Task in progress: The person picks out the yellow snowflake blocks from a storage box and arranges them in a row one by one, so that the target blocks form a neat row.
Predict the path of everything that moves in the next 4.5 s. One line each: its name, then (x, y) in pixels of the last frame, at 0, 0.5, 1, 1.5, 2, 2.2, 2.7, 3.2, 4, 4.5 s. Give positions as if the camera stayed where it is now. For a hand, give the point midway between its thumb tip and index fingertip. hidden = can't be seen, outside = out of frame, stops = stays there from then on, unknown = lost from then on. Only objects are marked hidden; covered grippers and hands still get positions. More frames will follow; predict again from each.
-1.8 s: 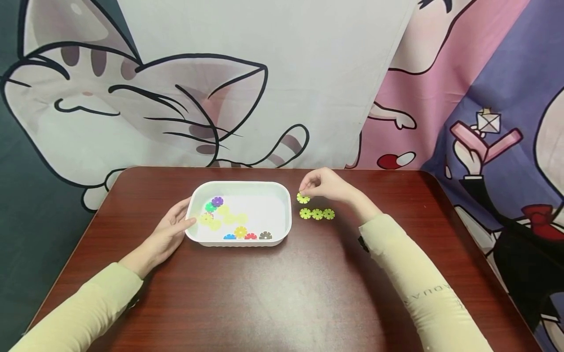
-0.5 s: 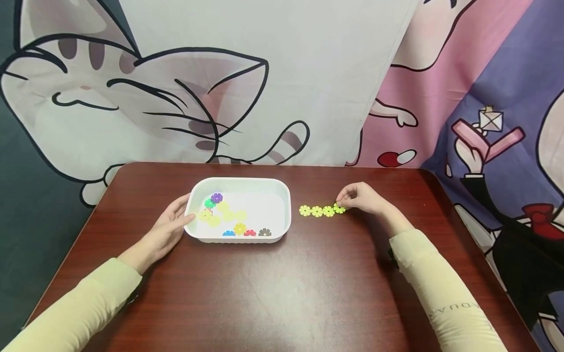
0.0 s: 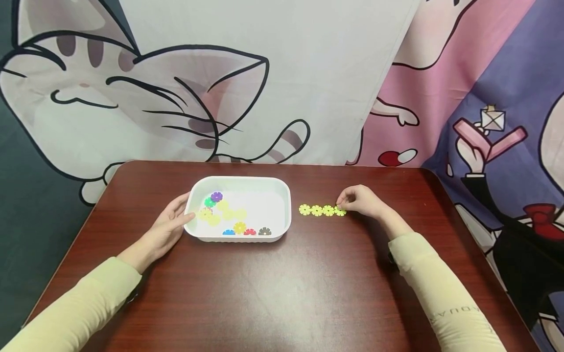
right hand: (339, 208) (339, 208) (339, 207) (332, 197) (312, 187) (302, 185) (275, 185) (251, 195) (238, 210) (238, 215)

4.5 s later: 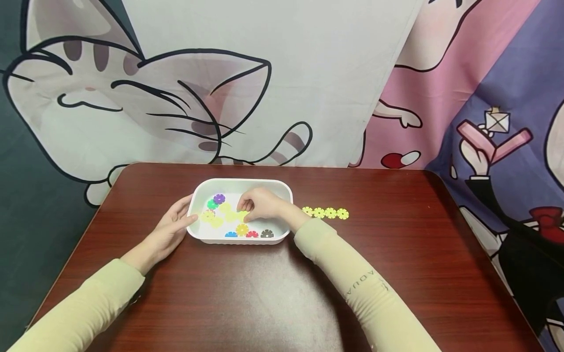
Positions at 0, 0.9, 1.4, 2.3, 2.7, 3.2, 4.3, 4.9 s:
yellow snowflake block: (243, 216) (244, 216) (244, 215) (276, 190) (300, 184) (330, 185) (357, 212) (356, 213)
right hand: (240, 217) (241, 218) (240, 213) (273, 187) (297, 180) (330, 182) (356, 209) (355, 211)

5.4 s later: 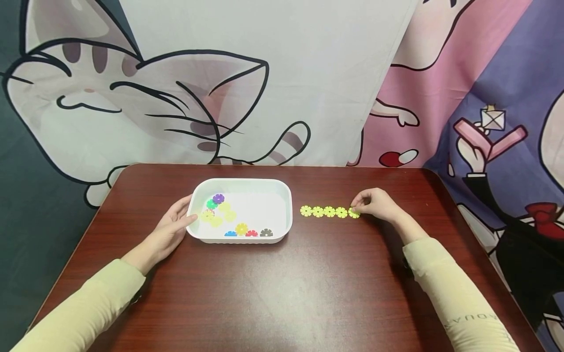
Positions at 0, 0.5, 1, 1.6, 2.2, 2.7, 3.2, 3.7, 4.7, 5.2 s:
right hand: (353, 210) (353, 210) (348, 201) (324, 191) (295, 189) (269, 189) (243, 199) (230, 209) (228, 216) (228, 218)

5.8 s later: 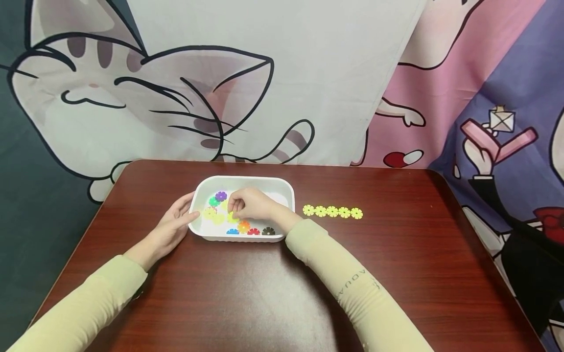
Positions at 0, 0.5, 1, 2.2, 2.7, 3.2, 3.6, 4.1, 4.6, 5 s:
yellow snowflake block: (234, 216) (234, 211) (254, 206) (318, 197) (345, 198) (365, 207) (370, 213) stops
right hand: (230, 215) (231, 209) (253, 202) (320, 193) (347, 195) (368, 203) (372, 210) stops

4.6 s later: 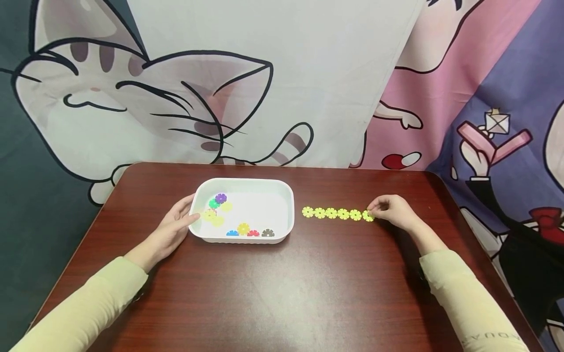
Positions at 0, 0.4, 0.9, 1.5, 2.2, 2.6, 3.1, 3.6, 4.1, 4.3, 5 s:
right hand: (370, 214) (369, 214) (370, 214) (366, 209) (336, 192) (310, 187) (277, 188) (246, 193) (223, 203) (218, 208) (213, 219)

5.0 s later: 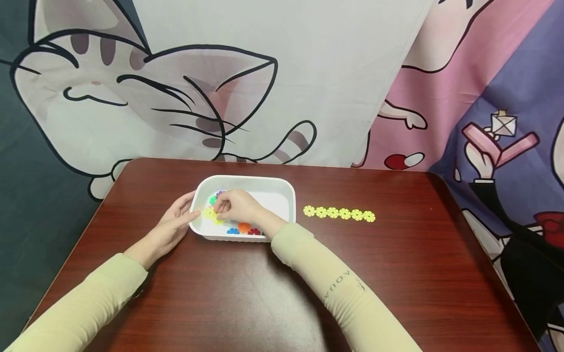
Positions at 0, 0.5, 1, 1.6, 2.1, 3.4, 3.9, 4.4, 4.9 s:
yellow snowflake block: (219, 220) (219, 219) (219, 218) (218, 219) (218, 218) (273, 196) (305, 191) (336, 192) (365, 195)
right hand: (214, 217) (214, 219) (215, 219) (215, 219) (214, 216) (272, 191) (305, 186) (337, 187) (367, 192)

